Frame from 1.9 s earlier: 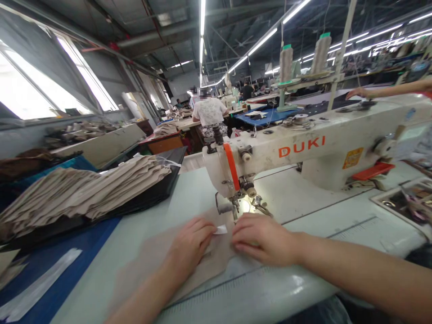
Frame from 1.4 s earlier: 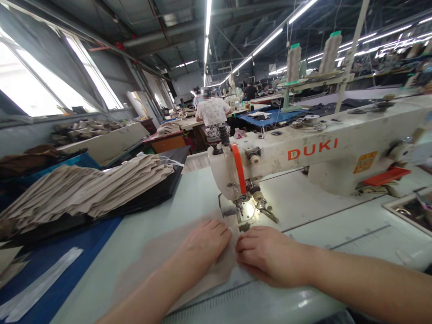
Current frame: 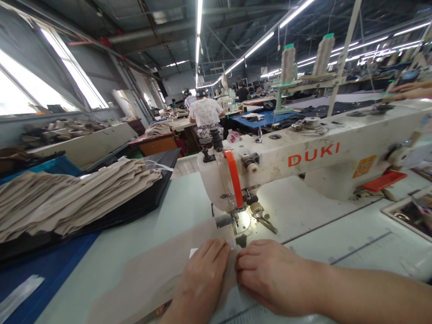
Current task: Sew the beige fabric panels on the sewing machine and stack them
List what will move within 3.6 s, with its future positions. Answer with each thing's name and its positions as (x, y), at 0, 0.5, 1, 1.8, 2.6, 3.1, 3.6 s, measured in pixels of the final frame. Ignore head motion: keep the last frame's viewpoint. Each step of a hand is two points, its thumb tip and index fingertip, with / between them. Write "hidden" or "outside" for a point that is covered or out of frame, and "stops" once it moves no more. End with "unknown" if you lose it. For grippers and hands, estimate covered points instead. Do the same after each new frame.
beige fabric panel with zipper: (169, 283) (170, 281) (168, 281) (167, 281) (177, 263) (181, 258) (180, 254)
small white label: (194, 252) (196, 251) (196, 252) (196, 252) (205, 236) hidden hidden
left hand: (216, 257)/(230, 251) (215, 257)/(231, 252) (218, 256)/(231, 250) (227, 269)/(232, 245) (235, 250)/(238, 231) (234, 244)/(237, 228) (233, 241)/(236, 226)
right hand: (243, 293)/(247, 290) (242, 291)/(248, 289) (243, 291)/(248, 289) (239, 250)/(241, 251) (242, 235)/(244, 237) stops

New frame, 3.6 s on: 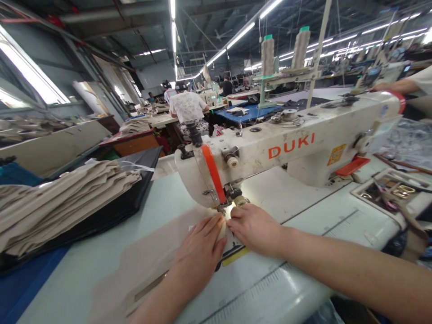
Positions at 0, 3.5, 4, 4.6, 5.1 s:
beige fabric panel with zipper: hidden hidden outside (151, 321) (156, 317)
right hand: (231, 230)/(234, 233) (235, 250)/(229, 250) (227, 251)/(226, 258) (223, 288)/(217, 289) (226, 280)/(211, 279)

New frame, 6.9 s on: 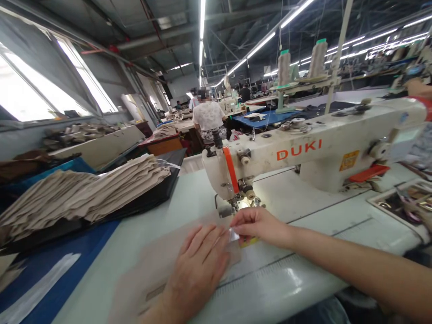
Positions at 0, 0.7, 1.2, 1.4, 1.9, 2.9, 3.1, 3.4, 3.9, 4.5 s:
beige fabric panel with zipper: (177, 268) (176, 263) (176, 262) (179, 259) (185, 254) (180, 254) (183, 244) (185, 241) (188, 237) (188, 235)
small white label: hidden (228, 235) (199, 233) (201, 233) (200, 233) (202, 232) (205, 220) (208, 221) stops
left hand: (225, 248)/(229, 234) (224, 234)/(230, 240) (226, 232)/(233, 239) (226, 232)/(233, 240) (224, 233)/(235, 237) (227, 243)/(233, 229) (229, 226)/(234, 217) (231, 227)/(236, 216) stops

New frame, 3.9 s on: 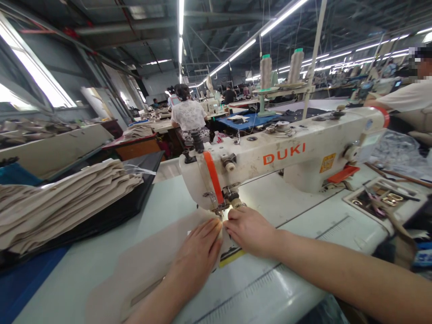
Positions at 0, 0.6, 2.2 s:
beige fabric panel with zipper: (163, 260) (163, 258) outside
left hand: (218, 238)/(223, 227) (217, 238)/(223, 226) outside
right hand: (227, 231)/(229, 232) (227, 232)/(230, 234) (225, 253)/(221, 264)

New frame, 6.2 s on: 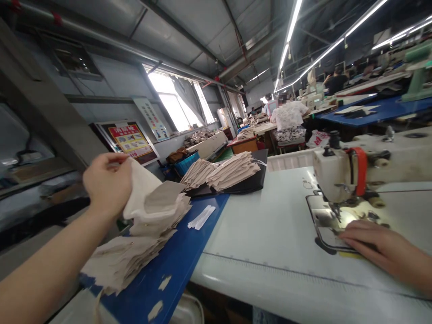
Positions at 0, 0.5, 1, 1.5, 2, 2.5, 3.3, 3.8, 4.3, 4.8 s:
beige fabric panel with zipper: (154, 196) (289, 245) (286, 238) (284, 240) (285, 242) (285, 242) (285, 242) (279, 234) (282, 231) (275, 233)
small white label: hidden hidden hidden hidden hidden (211, 212) (213, 209) (333, 232) (345, 231) (327, 226)
left hand: (130, 162)/(128, 158) (294, 216)/(296, 206) (298, 251)/(303, 230) (246, 223)/(248, 213) (207, 216)/(209, 217) (206, 216)/(209, 217) (210, 211)/(212, 211) (316, 234)/(325, 231) (339, 235)/(344, 232) (318, 223)/(325, 228)
right hand: (342, 239)/(337, 245) (344, 230)/(345, 242) (345, 241)/(335, 240) (342, 256)/(326, 250) (344, 249)/(332, 245) (348, 251)/(336, 247) (343, 244)/(334, 247) (337, 231)/(336, 239) (335, 218)/(341, 234) (346, 252)/(346, 257)

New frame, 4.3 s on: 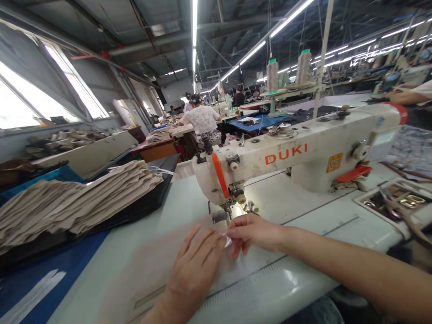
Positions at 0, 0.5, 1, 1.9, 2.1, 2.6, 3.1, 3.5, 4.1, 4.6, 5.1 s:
beige fabric panel with zipper: (169, 274) (165, 277) (164, 271) (167, 267) (167, 265) (171, 264) (170, 264) (171, 262) (168, 267) (176, 257) (181, 249)
small white label: (227, 241) (219, 238) (217, 231) hidden hidden (222, 233) (222, 234) (210, 236) (192, 239) (200, 231) (202, 224)
left hand: (219, 252)/(227, 243) (211, 239)/(219, 240) (209, 233)/(218, 232) (215, 241)/(223, 242) (214, 234)/(221, 237) (213, 235)/(224, 237) (214, 237)/(224, 238) (214, 235)/(223, 238) (218, 248)/(224, 235) (226, 239)/(230, 227) (226, 233)/(230, 222)
right hand: (219, 232)/(228, 243) (229, 264)/(230, 269) (229, 268)/(225, 262) (229, 267)/(230, 266) (230, 266)/(231, 265) (231, 268)/(233, 266) (231, 267)/(233, 266) (231, 250)/(232, 252) (228, 240)/(229, 239) (233, 229)/(235, 231) (234, 225)/(237, 227)

